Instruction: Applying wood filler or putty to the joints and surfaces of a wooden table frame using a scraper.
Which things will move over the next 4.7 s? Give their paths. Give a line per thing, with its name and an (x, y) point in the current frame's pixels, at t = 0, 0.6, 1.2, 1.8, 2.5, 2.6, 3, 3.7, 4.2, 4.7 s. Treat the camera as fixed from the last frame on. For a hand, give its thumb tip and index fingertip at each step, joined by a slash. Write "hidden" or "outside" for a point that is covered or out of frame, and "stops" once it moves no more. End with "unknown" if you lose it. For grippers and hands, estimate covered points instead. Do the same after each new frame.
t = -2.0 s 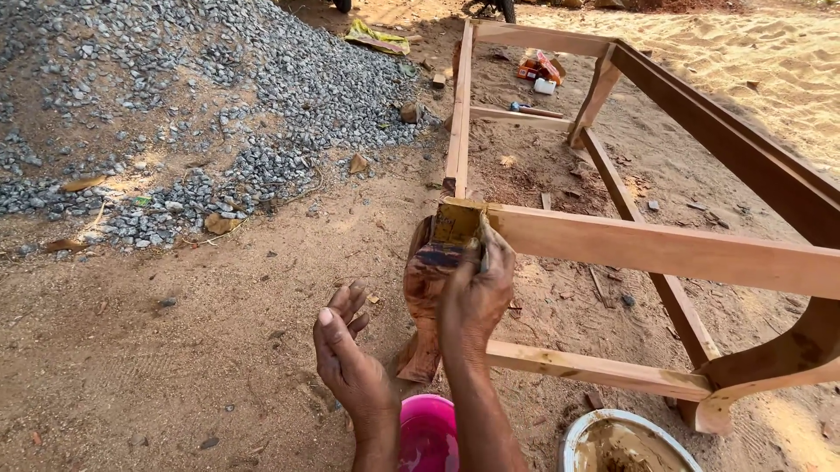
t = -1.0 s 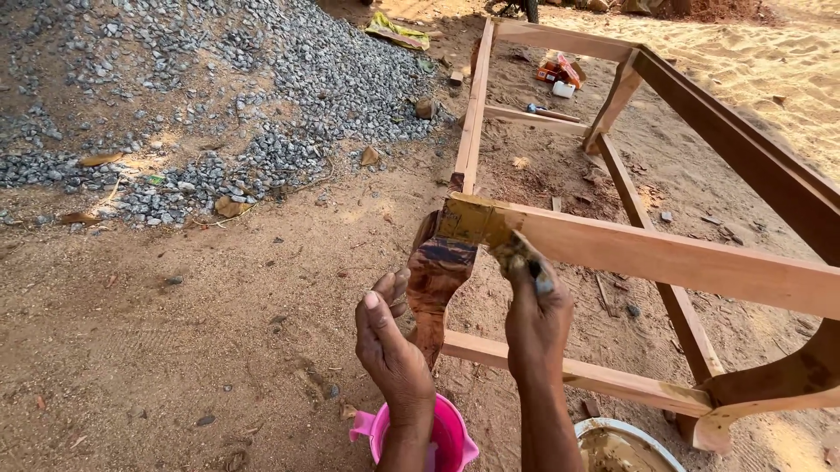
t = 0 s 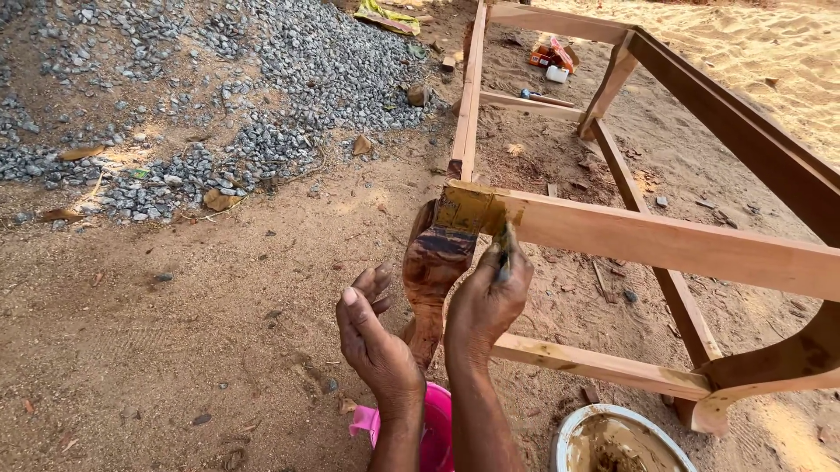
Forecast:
small flat putty scraper: (505, 252) (498, 244) (461, 237) (454, 260) (510, 177) (554, 180) (585, 234) (482, 241) (470, 246) (472, 263)
left hand: (349, 297)/(370, 272) (345, 298)/(369, 273) (345, 297)/(370, 272) (347, 297)/(372, 273) (368, 292)/(390, 273) (375, 289)/(396, 271) (382, 289)/(405, 271) (350, 293)/(377, 269) (333, 297)/(362, 269) (332, 299)/(363, 269)
right hand: (488, 252)/(486, 243) (490, 244)/(494, 226) (458, 256)/(467, 205) (474, 264)/(459, 226) (512, 187)/(482, 186) (555, 195)/(516, 195) (573, 237)/(557, 221) (490, 268)/(486, 216) (483, 265)/(470, 222) (489, 286)/(471, 248)

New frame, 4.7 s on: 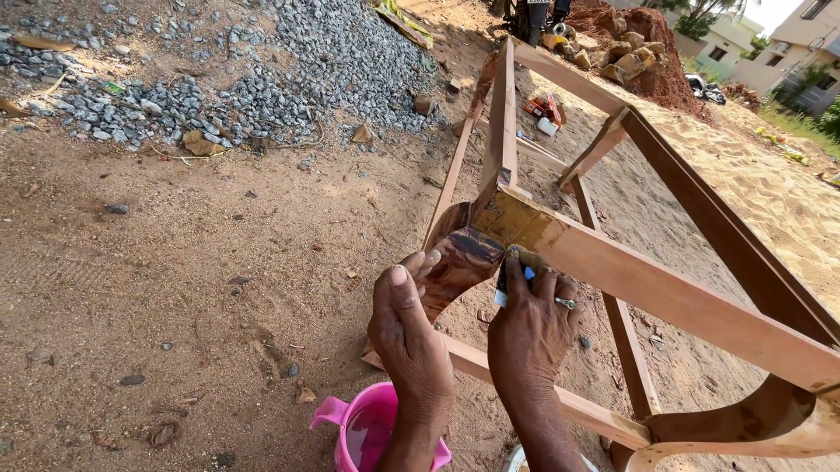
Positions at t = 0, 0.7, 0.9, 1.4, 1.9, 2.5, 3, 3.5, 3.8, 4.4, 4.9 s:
small flat putty scraper: (509, 275) (526, 289) (533, 287) (538, 283) (559, 272) (498, 274) (495, 265) (502, 273) (472, 261) (502, 277) (457, 256)
left hand: (395, 277)/(419, 255) (437, 288)/(454, 273) (447, 286)/(464, 271) (459, 284)/(472, 272) (437, 282)/(456, 265) (385, 278)/(416, 257) (383, 277)/(416, 257) (372, 277)/(402, 256) (358, 274)/(393, 251) (362, 280)/(394, 258) (349, 273)/(385, 249)
right hand: (521, 302)/(512, 261) (529, 306)/(530, 302) (531, 305)/(527, 295) (535, 296)/(527, 278) (558, 280)/(551, 261) (514, 297)/(507, 262) (530, 283)/(501, 264) (508, 290)/(510, 251) (482, 286)/(488, 249) (508, 289)/(500, 260) (471, 272)/(474, 242)

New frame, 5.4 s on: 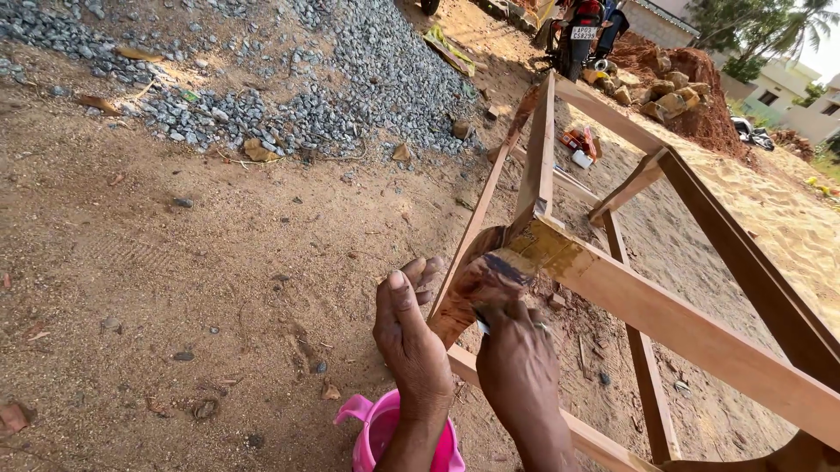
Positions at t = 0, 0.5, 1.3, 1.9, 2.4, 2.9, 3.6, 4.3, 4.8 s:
small flat putty scraper: (483, 321) (517, 264) (491, 281) (524, 287) (506, 274) (493, 308) (514, 325) hidden hidden
left hand: (396, 279)/(423, 261) (386, 275)/(415, 255) (385, 279)/(415, 260) (389, 279)/(418, 260) (388, 279)/(417, 259) (396, 280)/(424, 261) (400, 280)/(431, 262) (419, 284)/(442, 268) (463, 314)/(475, 298)
right hand: (505, 327)/(488, 305) (519, 282)/(534, 243) (507, 302)/(495, 276) (537, 305)/(536, 269) (519, 287)/(509, 262) (506, 311)/(495, 291) (530, 324)/(519, 304) unknown

